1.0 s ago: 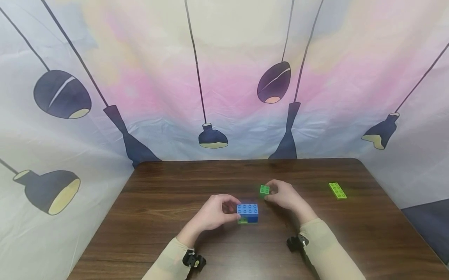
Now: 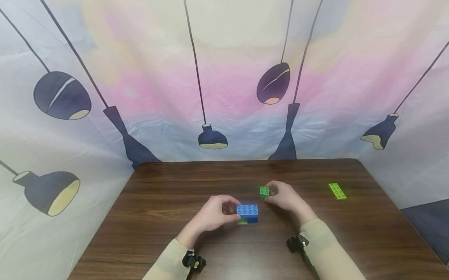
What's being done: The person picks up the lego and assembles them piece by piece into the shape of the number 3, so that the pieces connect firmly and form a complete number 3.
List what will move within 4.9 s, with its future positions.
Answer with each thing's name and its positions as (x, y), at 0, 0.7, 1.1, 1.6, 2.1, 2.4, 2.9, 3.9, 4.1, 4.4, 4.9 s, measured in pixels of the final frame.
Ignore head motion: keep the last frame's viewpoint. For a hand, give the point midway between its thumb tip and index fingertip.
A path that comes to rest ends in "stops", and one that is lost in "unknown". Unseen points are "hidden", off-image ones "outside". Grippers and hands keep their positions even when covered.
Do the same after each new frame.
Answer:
green square lego brick: (265, 191) (264, 192) (264, 192) (264, 192) (262, 190) (262, 193) (257, 196) (255, 204) stops
right hand: (261, 195) (261, 195) (261, 195) (260, 195) (258, 193) (257, 196) (252, 198) (249, 208) stops

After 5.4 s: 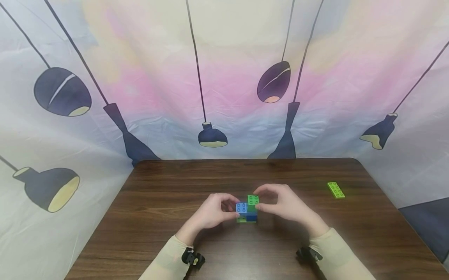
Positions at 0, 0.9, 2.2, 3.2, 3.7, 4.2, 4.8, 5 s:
right hand: (249, 202) (249, 202) (248, 203) (249, 202) (249, 203) (249, 204) (265, 200) (277, 199)

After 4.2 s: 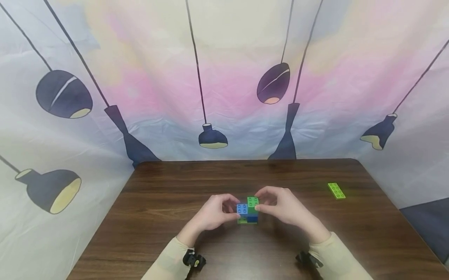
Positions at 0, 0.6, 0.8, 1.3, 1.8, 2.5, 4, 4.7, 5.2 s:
lime green flat lego plate: (337, 191) (337, 191) (337, 191) (337, 191) (335, 189) (337, 191) (333, 192) (332, 192) (322, 187)
right hand: (250, 204) (265, 201) (277, 200) (322, 191) (334, 191) (336, 194) (335, 197) (334, 197) (324, 193)

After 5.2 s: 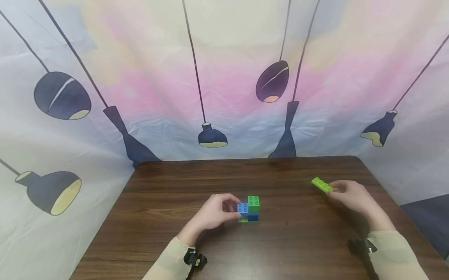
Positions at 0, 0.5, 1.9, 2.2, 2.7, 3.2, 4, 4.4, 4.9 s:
lime green flat lego plate: (322, 185) (307, 185) (254, 196) (254, 194) (251, 196) (249, 199) stops
right hand: (324, 190) (308, 190) (255, 199) (255, 197) (252, 198) (251, 201) stops

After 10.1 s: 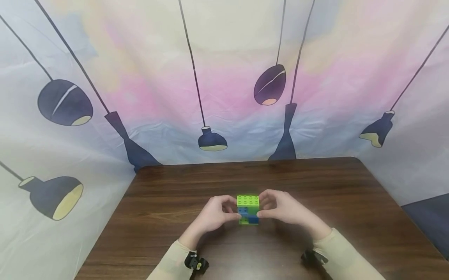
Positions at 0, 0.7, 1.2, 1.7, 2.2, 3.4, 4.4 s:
green square lego brick: (253, 208) (254, 205) (253, 202) (252, 200) (252, 199) (253, 198) (251, 202)
lime green flat lego plate: (248, 200) (247, 196) (248, 192) (247, 190) (247, 190) (247, 190) (246, 196)

